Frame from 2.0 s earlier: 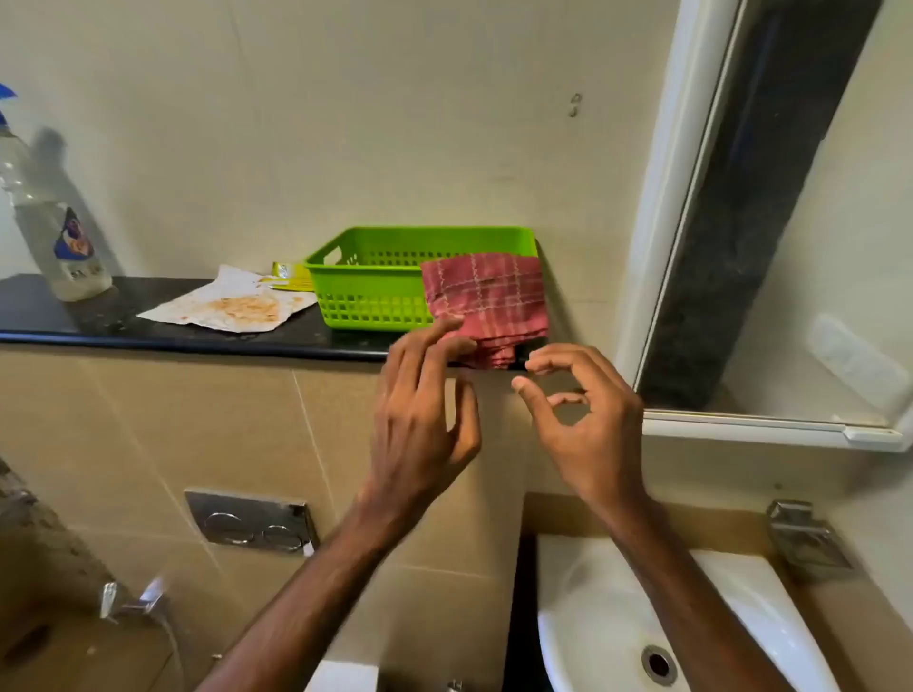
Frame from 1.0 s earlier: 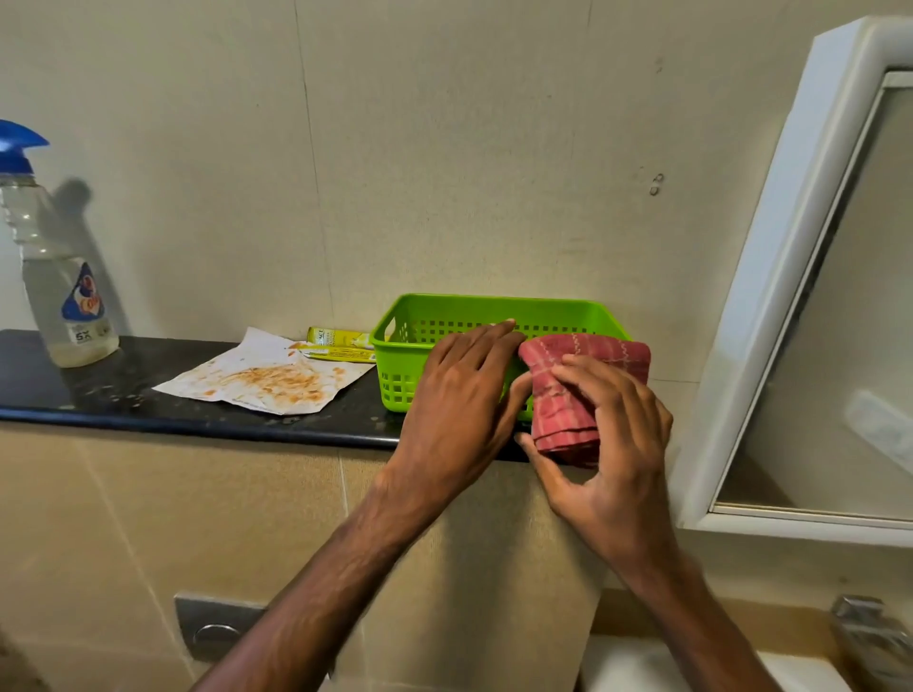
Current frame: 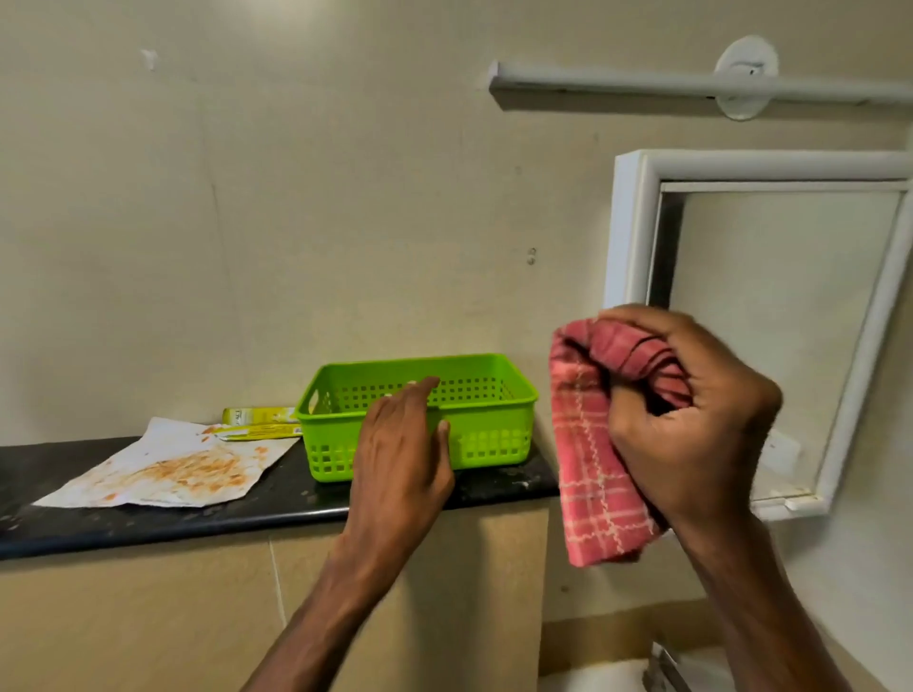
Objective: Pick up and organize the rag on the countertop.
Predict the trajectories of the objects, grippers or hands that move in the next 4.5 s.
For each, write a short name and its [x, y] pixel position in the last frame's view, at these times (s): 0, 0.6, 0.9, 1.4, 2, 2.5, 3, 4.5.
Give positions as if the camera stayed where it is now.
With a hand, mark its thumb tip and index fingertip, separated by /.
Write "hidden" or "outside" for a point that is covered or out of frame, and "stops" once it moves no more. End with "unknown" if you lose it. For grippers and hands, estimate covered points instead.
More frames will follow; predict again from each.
red checked rag: [599, 421] [651, 557] [656, 645] outside outside outside outside outside
left hand: [443, 428]/[434, 385] [615, 623]/[613, 599] [608, 643]/[622, 645] outside outside outside outside outside
right hand: [627, 370]/[618, 322] [677, 486]/[669, 459] [720, 599]/[703, 604] outside outside outside outside outside

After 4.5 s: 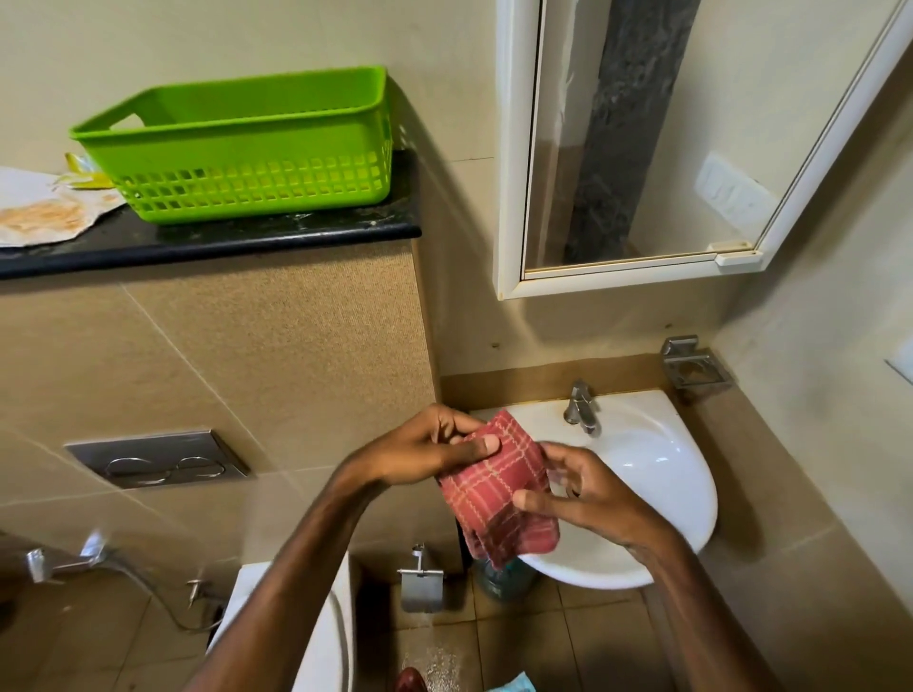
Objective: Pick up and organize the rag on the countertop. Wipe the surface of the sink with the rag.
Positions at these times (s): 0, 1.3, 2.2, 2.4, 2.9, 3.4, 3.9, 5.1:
red checked rag: [499, 489] [550, 498] [525, 474] [530, 471] [520, 405] [490, 435] [492, 429] [514, 427]
left hand: [493, 437]/[500, 458] [535, 490]/[539, 464] [503, 459]/[495, 457] [494, 450]/[492, 451] [479, 462]/[472, 448] [474, 467]/[469, 452] [475, 443]/[467, 417] [484, 445]/[487, 433]
right hand: [509, 492]/[513, 449] [550, 499]/[560, 465] [522, 476]/[520, 456] [529, 474]/[529, 458] [516, 417]/[515, 396] [478, 465]/[481, 432] [472, 455]/[476, 422] [506, 449]/[508, 419]

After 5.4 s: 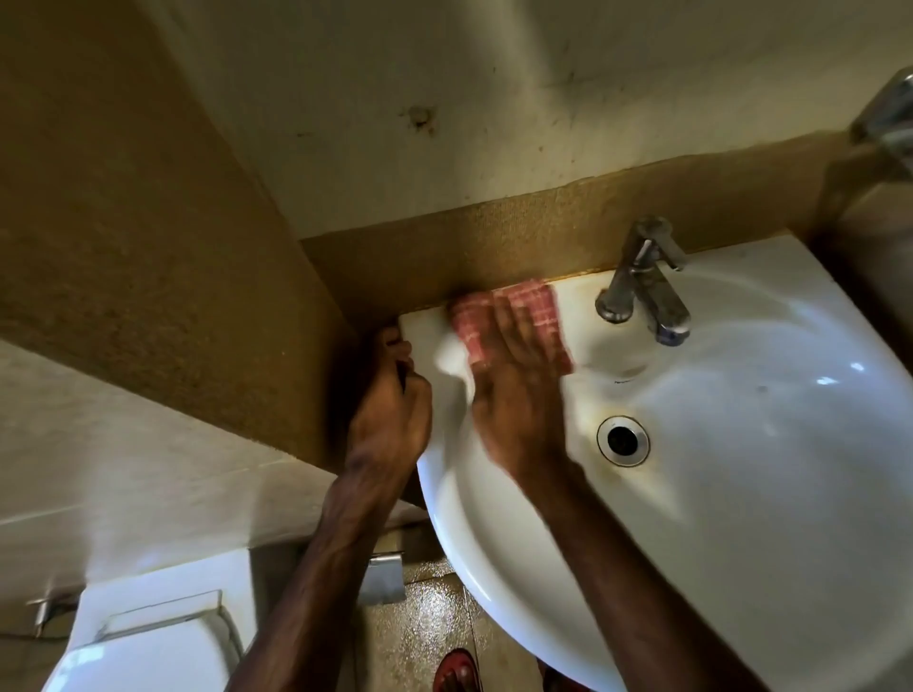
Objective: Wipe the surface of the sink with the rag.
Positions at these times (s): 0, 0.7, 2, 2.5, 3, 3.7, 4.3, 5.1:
red checked rag: [511, 328] [516, 325] [636, 344] [558, 298] [427, 357] [455, 394] [482, 402] [484, 466]
left hand: [409, 370]/[398, 331] [420, 385]/[415, 334] [421, 404]/[424, 344] [403, 398]/[417, 333] [402, 376]/[392, 325] [413, 383]/[418, 339] [433, 380]/[438, 363] [435, 409]/[446, 361]
right hand: [481, 362]/[483, 310] [490, 363]/[487, 310] [617, 380]/[626, 315] [561, 330]/[564, 284] [403, 431]/[399, 378] [420, 463]/[411, 429] [431, 456]/[465, 376] [462, 517]/[480, 432]

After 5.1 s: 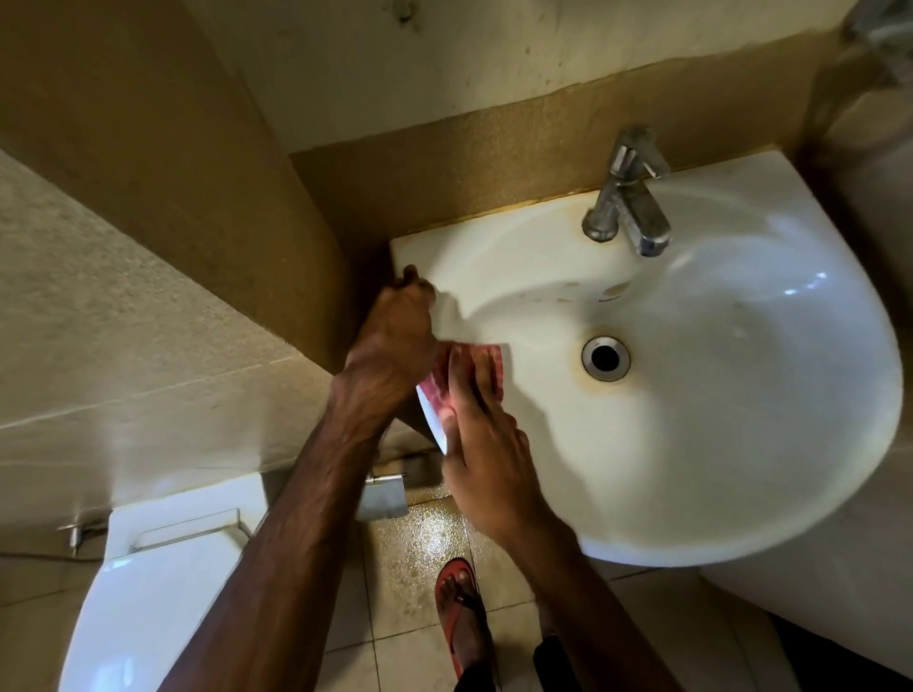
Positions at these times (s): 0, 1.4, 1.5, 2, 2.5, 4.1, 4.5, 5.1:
red checked rag: [464, 375] [632, 303] [631, 302] [533, 313] [631, 303] [436, 405] [450, 441] [472, 497]
left hand: [418, 327]/[428, 282] [428, 322]/[441, 271] [430, 315]/[438, 266] [441, 308]/[443, 260] [425, 306]/[428, 262] unknown
right hand: [445, 421]/[460, 345] [613, 306]/[630, 298] [619, 292]/[634, 294] [505, 363]/[544, 301] [616, 293]/[641, 275] [411, 421]/[454, 358] unknown

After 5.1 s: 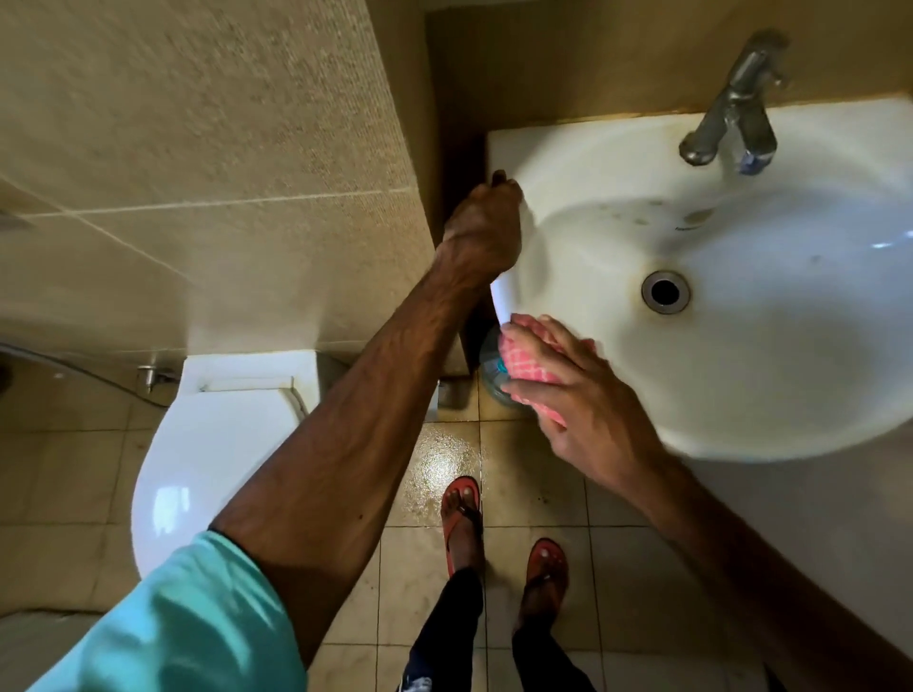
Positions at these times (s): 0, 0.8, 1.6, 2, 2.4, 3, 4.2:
red checked rag: [535, 367] [547, 352] [564, 278] [578, 270] [637, 280] [584, 322] [641, 315]
left hand: [494, 222]/[507, 182] [498, 242]/[514, 183] [508, 239]/[513, 170] [569, 237]/[549, 178] [524, 226]/[566, 171] [523, 241]/[564, 177] [513, 248]/[554, 181]
right hand: [543, 414]/[507, 390] [542, 349]/[563, 307] [545, 271]/[561, 264] [550, 277]/[576, 243] [606, 300]/[618, 287] [571, 328]/[573, 294] [616, 332]/[617, 299]

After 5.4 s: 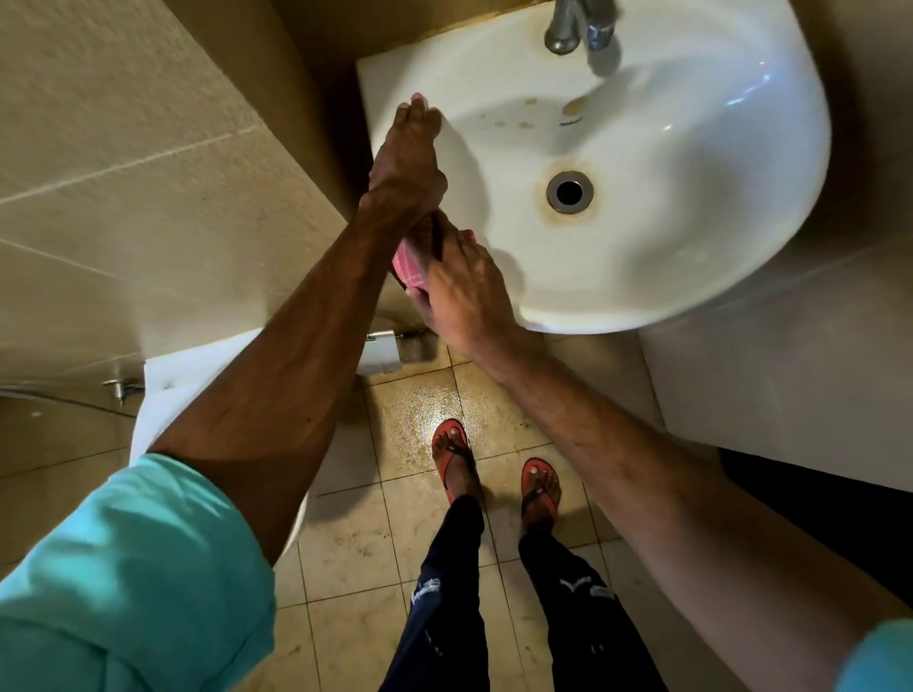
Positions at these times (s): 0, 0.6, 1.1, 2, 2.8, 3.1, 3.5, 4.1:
red checked rag: [425, 260] [577, 313] [559, 282] [572, 248] [583, 278] [587, 275] [583, 230] [576, 317]
left hand: [417, 175]/[424, 103] [466, 243]/[478, 235] [490, 267]/[496, 240] [521, 259]/[523, 233] [507, 259]/[518, 232] [508, 261]/[511, 241] stops
right hand: [416, 295]/[421, 225] [574, 353]/[564, 282] [548, 280]/[552, 256] [550, 264]/[560, 226] [574, 287]/[554, 266] [575, 280]/[558, 261] [558, 247]/[555, 213] [572, 371]/[554, 288]

